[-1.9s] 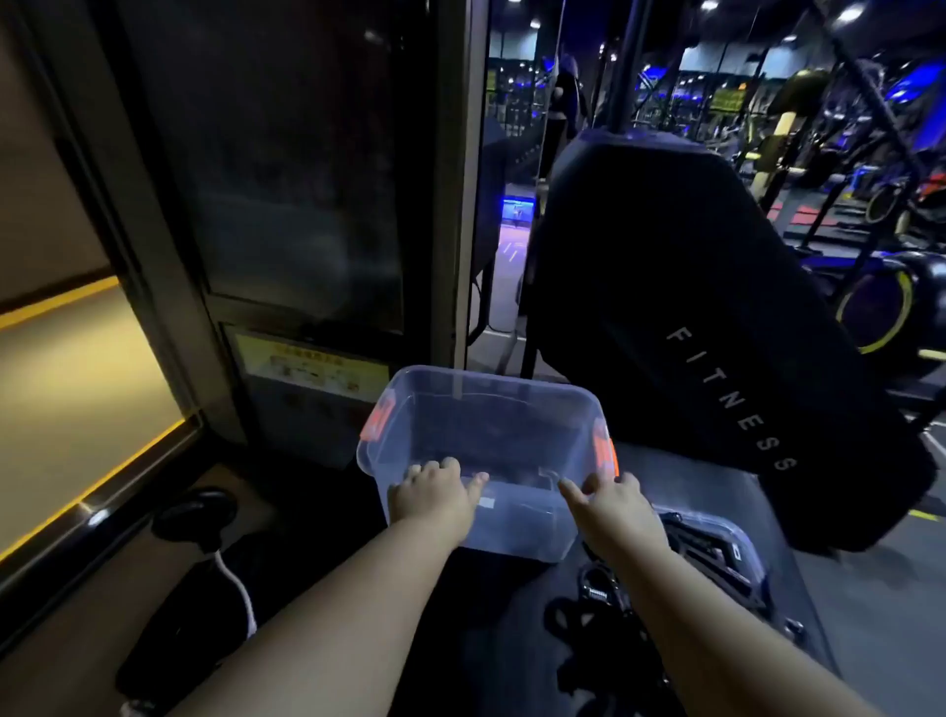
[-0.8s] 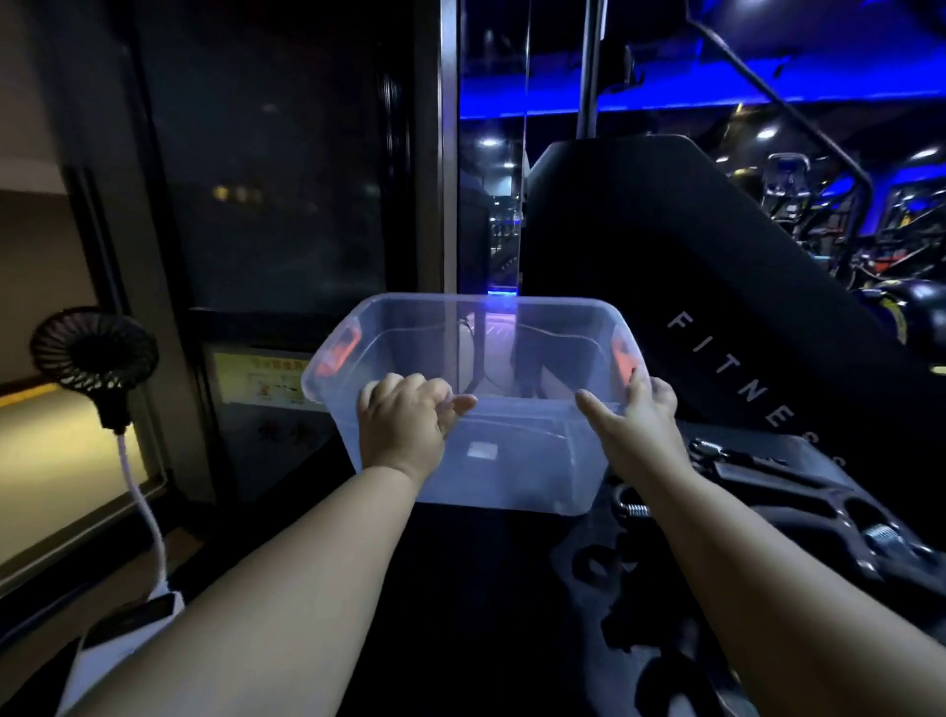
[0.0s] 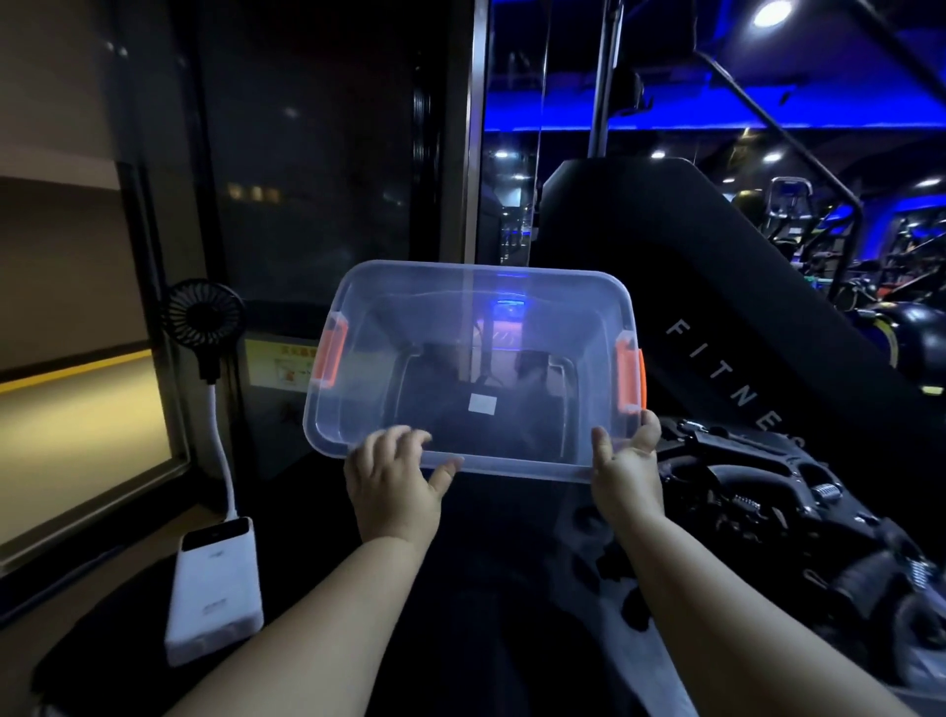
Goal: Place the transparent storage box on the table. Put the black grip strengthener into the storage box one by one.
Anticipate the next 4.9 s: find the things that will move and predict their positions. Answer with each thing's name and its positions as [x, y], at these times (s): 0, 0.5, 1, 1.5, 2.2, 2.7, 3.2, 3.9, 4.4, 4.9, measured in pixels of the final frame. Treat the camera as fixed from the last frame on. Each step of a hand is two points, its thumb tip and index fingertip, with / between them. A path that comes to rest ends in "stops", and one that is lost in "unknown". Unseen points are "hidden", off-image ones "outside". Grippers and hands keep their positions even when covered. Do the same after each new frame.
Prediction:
transparent storage box with orange latches: [479, 374] [465, 378] [465, 385] [459, 383] [443, 388] [443, 394] [440, 395] stops
left hand: [455, 458]/[424, 444] [408, 451]/[347, 422] [382, 453]/[382, 480] [411, 450]/[404, 501] [413, 468]/[382, 497] [413, 488]/[372, 502] [407, 486]/[365, 502] stops
right hand: [598, 429]/[633, 412] [589, 441]/[615, 416] [592, 450]/[618, 420] [583, 451]/[616, 416] [566, 454]/[614, 420] [568, 473]/[615, 444] [577, 493]/[597, 463] [666, 470]/[673, 444] [739, 468]/[798, 474] [726, 460]/[812, 491]

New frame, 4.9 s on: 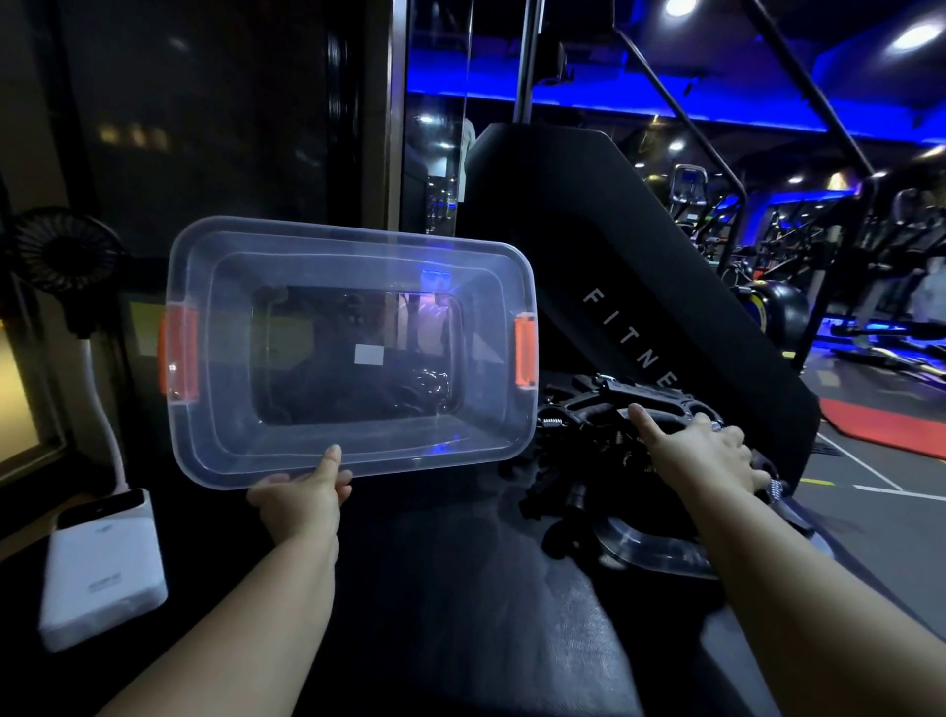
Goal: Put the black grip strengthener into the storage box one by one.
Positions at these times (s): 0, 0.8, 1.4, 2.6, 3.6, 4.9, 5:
transparent storage box with orange latches: [356, 352] [356, 351] [356, 351] [365, 351] [365, 353] [378, 350] [380, 347]
black grip strengthener: [664, 408] [656, 407] [656, 384] [467, 388] [461, 375] [472, 375] [473, 376]
left hand: [328, 448]/[282, 468] [327, 447]/[284, 466] [328, 445]/[286, 466] [316, 453]/[281, 472] [309, 458]/[274, 469] [313, 455]/[275, 463] [315, 453]/[277, 460]
right hand: [633, 402]/[699, 428] [605, 405]/[695, 429] [589, 415]/[688, 393] [477, 390]/[481, 371] [446, 395]/[468, 357] [444, 401]/[459, 363] [445, 401]/[460, 362]

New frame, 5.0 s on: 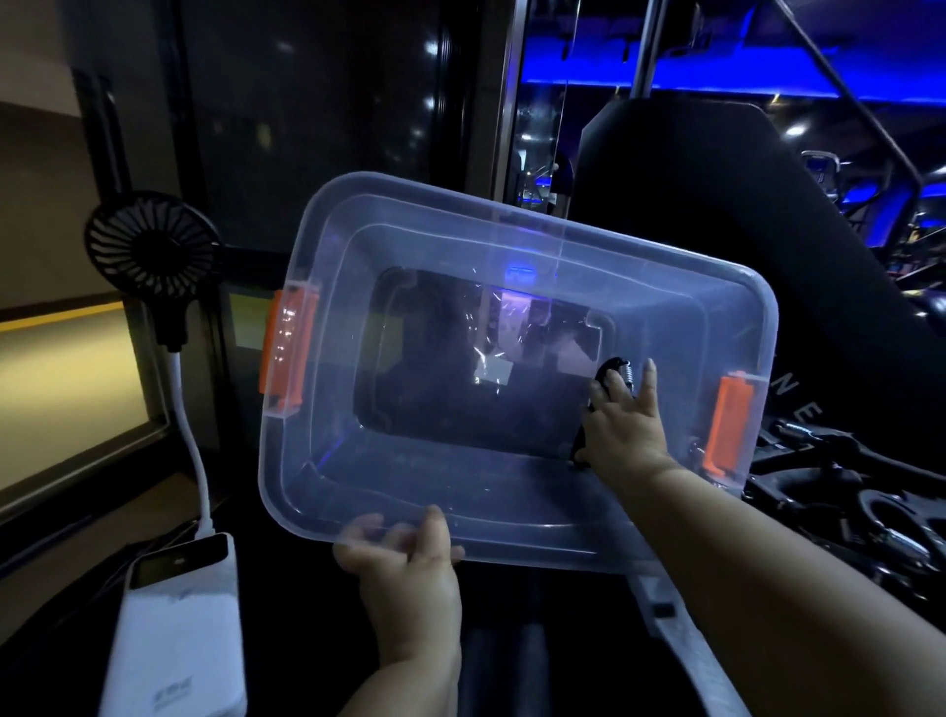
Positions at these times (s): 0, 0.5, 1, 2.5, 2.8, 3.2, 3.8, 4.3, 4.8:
transparent storage box with orange latches: [508, 375] [497, 377] [479, 378] [473, 375] [473, 375] [473, 375] [476, 375] [481, 375] [487, 373]
black grip strengthener: hidden hidden hidden [921, 540] [925, 523] [907, 500] [866, 503] [678, 572] [647, 654]
right hand: [569, 439]/[588, 390] [553, 437]/[574, 399] [739, 489]/[748, 448] [833, 531]/[912, 500] [843, 535]/[916, 494] [810, 545]/[866, 478] [812, 539]/[854, 467] [634, 657]/[642, 540] outside/[597, 649]

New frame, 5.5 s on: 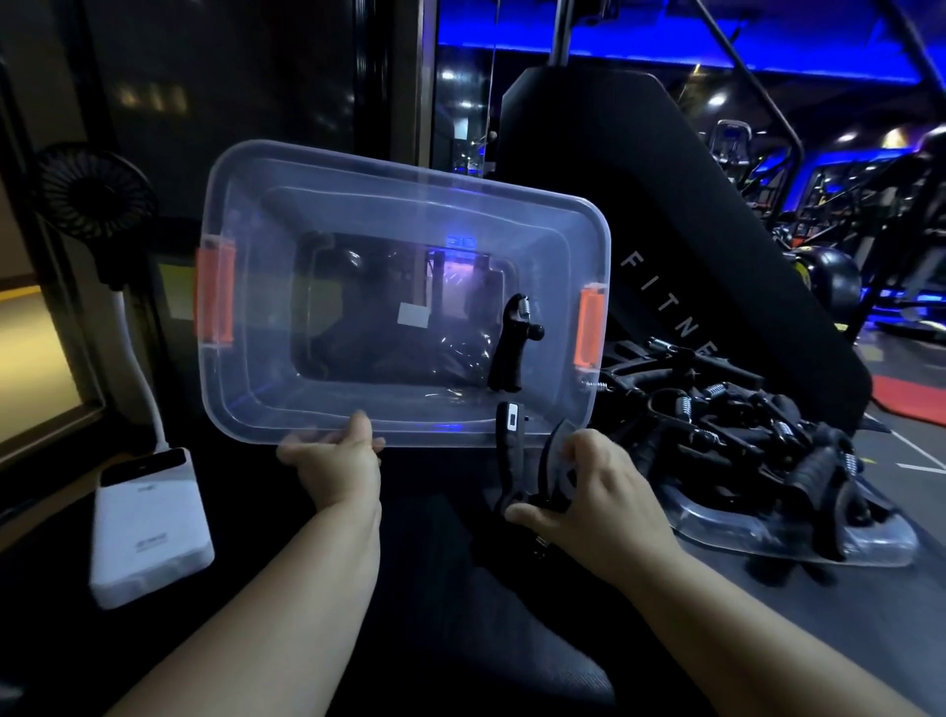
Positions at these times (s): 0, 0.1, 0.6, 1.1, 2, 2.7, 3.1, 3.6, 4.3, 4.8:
black grip strengthener: [532, 473] [532, 475] [535, 473] [539, 455] [525, 357] [504, 351] [503, 348] [494, 346] stops
left hand: [351, 415]/[316, 427] [351, 415]/[316, 428] [352, 414]/[317, 428] [345, 401]/[336, 429] [363, 412]/[350, 443] [352, 416]/[342, 439] [351, 415]/[336, 436] [346, 418]/[327, 436] stops
right hand: [509, 520]/[563, 467] [509, 513]/[568, 464] [510, 504]/[549, 477] [536, 493]/[541, 451] [523, 381]/[526, 361] [511, 367]/[514, 360] [506, 364]/[515, 351] [511, 358]/[511, 351] [492, 358]/[506, 341] [476, 372]/[484, 328]

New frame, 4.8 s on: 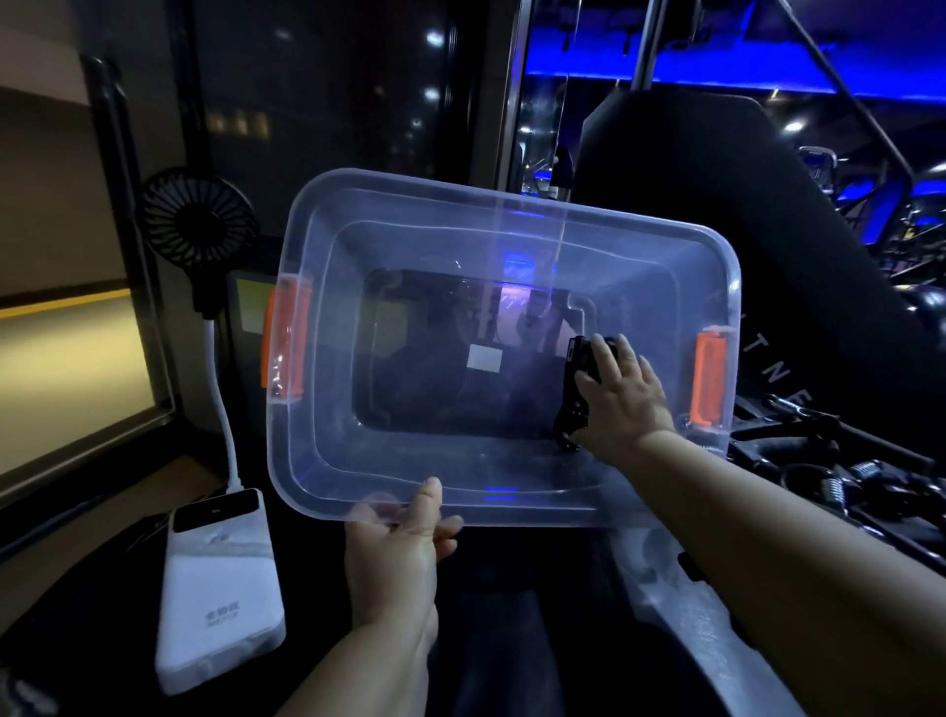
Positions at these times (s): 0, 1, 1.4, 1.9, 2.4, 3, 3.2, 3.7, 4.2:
black grip strengthener: hidden hidden hidden [779, 527] [788, 534] [764, 539] [772, 535] [755, 462] [639, 413]
right hand: [565, 420]/[575, 371] [566, 417]/[579, 354] [707, 488]/[730, 446] [765, 532]/[828, 490] [758, 559]/[830, 486] [799, 569]/[793, 501] [790, 551]/[826, 501] [784, 466]/[811, 442] [647, 405]/[651, 380]

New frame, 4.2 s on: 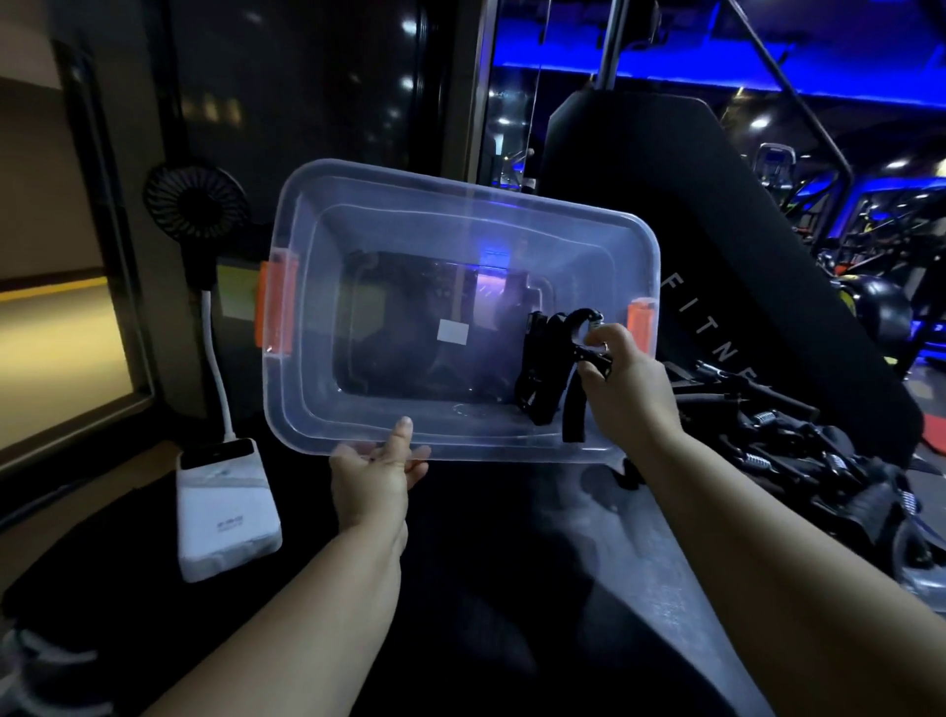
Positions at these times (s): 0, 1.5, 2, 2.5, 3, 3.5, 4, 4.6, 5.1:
transparent storage box with orange latches: [458, 316] [458, 322] [457, 321] [454, 323] [451, 324] [449, 329] stops
black grip strengthener: [575, 370] [522, 362] stops
left hand: [398, 415]/[379, 436] [397, 425]/[382, 438] [396, 427]/[379, 439] [395, 426]/[381, 436] [396, 425]/[384, 437] [449, 429]/[446, 441] [448, 431]/[441, 444] [450, 437]/[452, 448] [449, 434]/[451, 446]
right hand: [581, 362]/[584, 342] [532, 355]/[538, 334] [536, 354]/[543, 333] [550, 364]/[561, 333] [595, 400]/[620, 376] [618, 425]/[619, 434] [636, 422]/[651, 420] [799, 457]/[809, 455] [870, 486]/[935, 537]

